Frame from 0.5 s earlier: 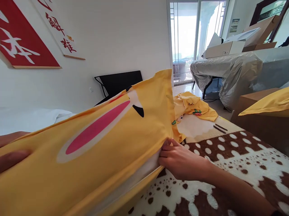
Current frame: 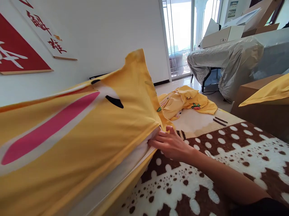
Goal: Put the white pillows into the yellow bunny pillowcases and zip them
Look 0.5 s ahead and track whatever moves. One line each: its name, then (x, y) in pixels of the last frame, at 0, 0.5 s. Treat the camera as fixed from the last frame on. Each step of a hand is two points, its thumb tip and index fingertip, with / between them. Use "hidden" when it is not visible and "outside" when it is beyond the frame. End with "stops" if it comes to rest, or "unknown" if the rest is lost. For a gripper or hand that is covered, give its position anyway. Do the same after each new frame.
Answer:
yellow bunny pillowcase with white pillow inside: (79, 144) (68, 158)
right hand: (158, 145)/(152, 148) (159, 152)/(152, 151)

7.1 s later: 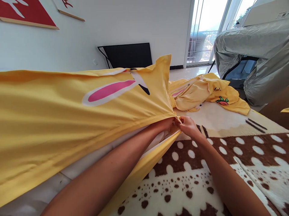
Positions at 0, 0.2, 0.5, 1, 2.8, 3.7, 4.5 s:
yellow bunny pillowcase with white pillow inside: (77, 129) (78, 129) (80, 128) (81, 128) (81, 129) hidden (169, 130)
right hand: (175, 123)/(176, 125) (174, 119)/(175, 123) (174, 118)/(174, 121) (173, 117)/(174, 120) (172, 118)/(171, 122) (210, 189)/(211, 167) outside

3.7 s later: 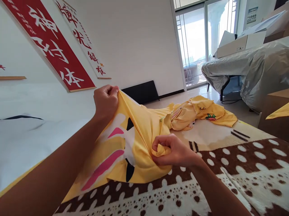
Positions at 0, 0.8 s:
yellow bunny pillowcase with white pillow inside: (120, 147) (156, 146)
left hand: (118, 89)/(117, 97) (119, 191)/(130, 200)
right hand: (151, 161)/(155, 155) outside/(123, 206)

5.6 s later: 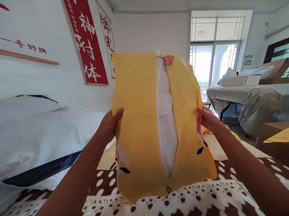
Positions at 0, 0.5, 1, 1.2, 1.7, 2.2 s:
yellow bunny pillowcase with white pillow inside: (158, 126) (159, 93) (153, 178) (149, 171) (152, 168) (155, 170)
left hand: (126, 108)/(128, 108) (135, 51)/(127, 58) (166, 135)/(163, 136) (162, 136)/(160, 142) (124, 167)/(130, 155) (132, 149)/(128, 153)
right hand: (195, 109)/(188, 106) (176, 145)/(177, 131) outside (189, 164)/(182, 162) (190, 149)/(194, 149) (191, 146)/(198, 150)

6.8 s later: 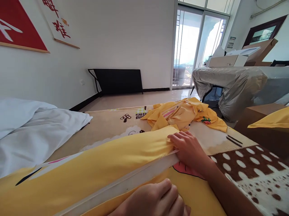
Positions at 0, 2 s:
yellow bunny pillowcase with white pillow inside: (117, 177) (139, 191)
left hand: (188, 200)/(179, 203) outside/(151, 187)
right hand: (178, 148)/(169, 146) (168, 136)/(163, 134)

